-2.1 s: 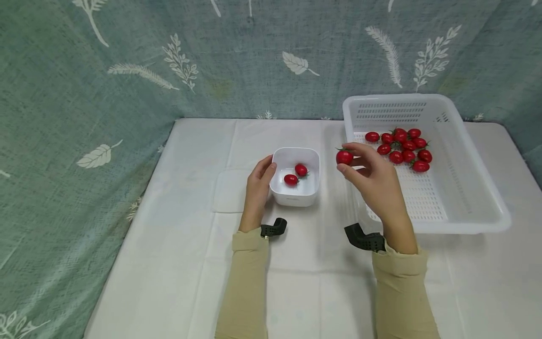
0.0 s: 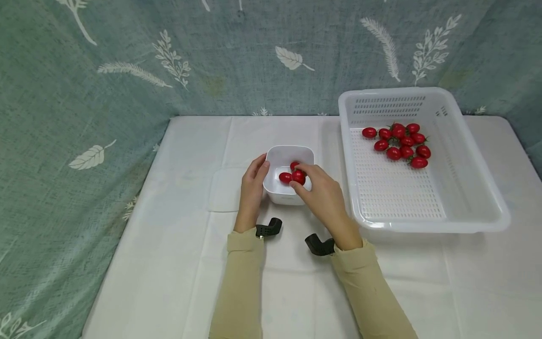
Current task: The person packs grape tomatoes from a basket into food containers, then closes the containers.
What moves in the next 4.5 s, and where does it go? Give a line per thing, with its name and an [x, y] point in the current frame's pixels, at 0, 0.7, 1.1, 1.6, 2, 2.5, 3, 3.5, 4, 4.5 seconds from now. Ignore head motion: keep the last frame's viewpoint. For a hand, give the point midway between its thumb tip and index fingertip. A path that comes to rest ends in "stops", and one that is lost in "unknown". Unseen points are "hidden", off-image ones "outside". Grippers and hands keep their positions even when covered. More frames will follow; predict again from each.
red grape tomato: [299, 177] [277, 190] stops
right hand: [284, 175] [284, 174] [286, 172] [286, 174] [283, 174] [284, 173] [302, 166] [327, 157] [350, 149] [369, 144]

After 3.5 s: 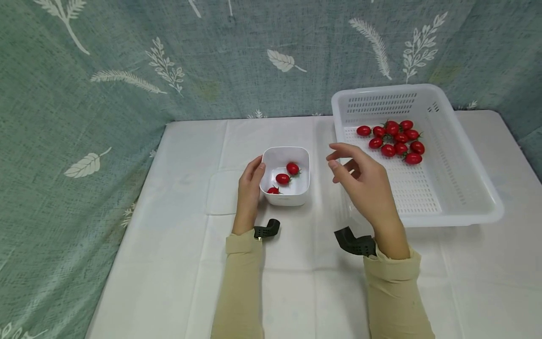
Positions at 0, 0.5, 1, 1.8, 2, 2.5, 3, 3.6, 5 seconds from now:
right hand: [320, 155] [342, 146] [361, 141] [382, 137] [390, 134] [395, 131] [396, 143] [399, 152] [390, 159]

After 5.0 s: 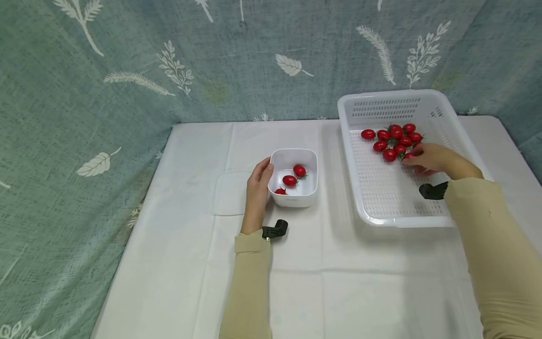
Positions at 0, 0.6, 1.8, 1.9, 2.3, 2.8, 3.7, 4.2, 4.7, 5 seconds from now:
red grape tomato: [412, 158] [416, 151] [384, 132] [379, 133] [366, 139] [346, 153] [323, 165] [311, 170] [304, 177] [303, 176]
right hand: [394, 162] [400, 153] [365, 136] [360, 138] [346, 143] [329, 154] [307, 165] [296, 172] [290, 177] [290, 177]

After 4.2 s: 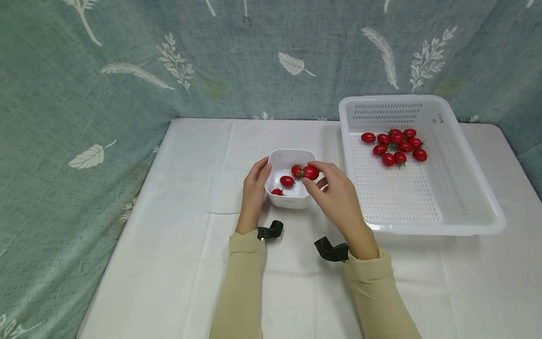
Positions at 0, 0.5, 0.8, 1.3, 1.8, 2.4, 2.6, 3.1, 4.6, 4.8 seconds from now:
red grape tomato: [310, 172] [302, 179] [301, 179] [299, 191] stops
right hand: [294, 173] [288, 178] [288, 178] [290, 178] [291, 176] [304, 167] [316, 163] [344, 160] [371, 151] [376, 148]

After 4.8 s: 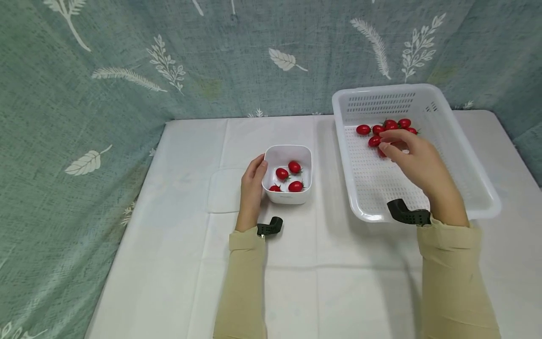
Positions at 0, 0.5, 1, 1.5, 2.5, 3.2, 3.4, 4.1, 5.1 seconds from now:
red grape tomato: [395, 148] [395, 148] [395, 148] [395, 148] [394, 147] [395, 146] [392, 145] [372, 135] [338, 147]
right hand: [369, 140] [376, 141] [378, 142] [381, 148] [377, 152] [380, 151] [377, 149] [355, 140] [324, 149]

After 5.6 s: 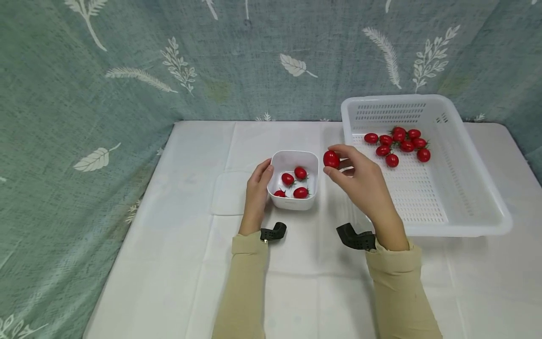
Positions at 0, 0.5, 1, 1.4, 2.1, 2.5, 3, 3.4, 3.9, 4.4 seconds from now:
red grape tomato: [331, 159] [316, 164] [309, 166] [310, 168] [306, 177] [299, 187] stops
right hand: [316, 160] [303, 163] [296, 165] [296, 166] [291, 174] [291, 175] [291, 175] [292, 174] [292, 171] [325, 158]

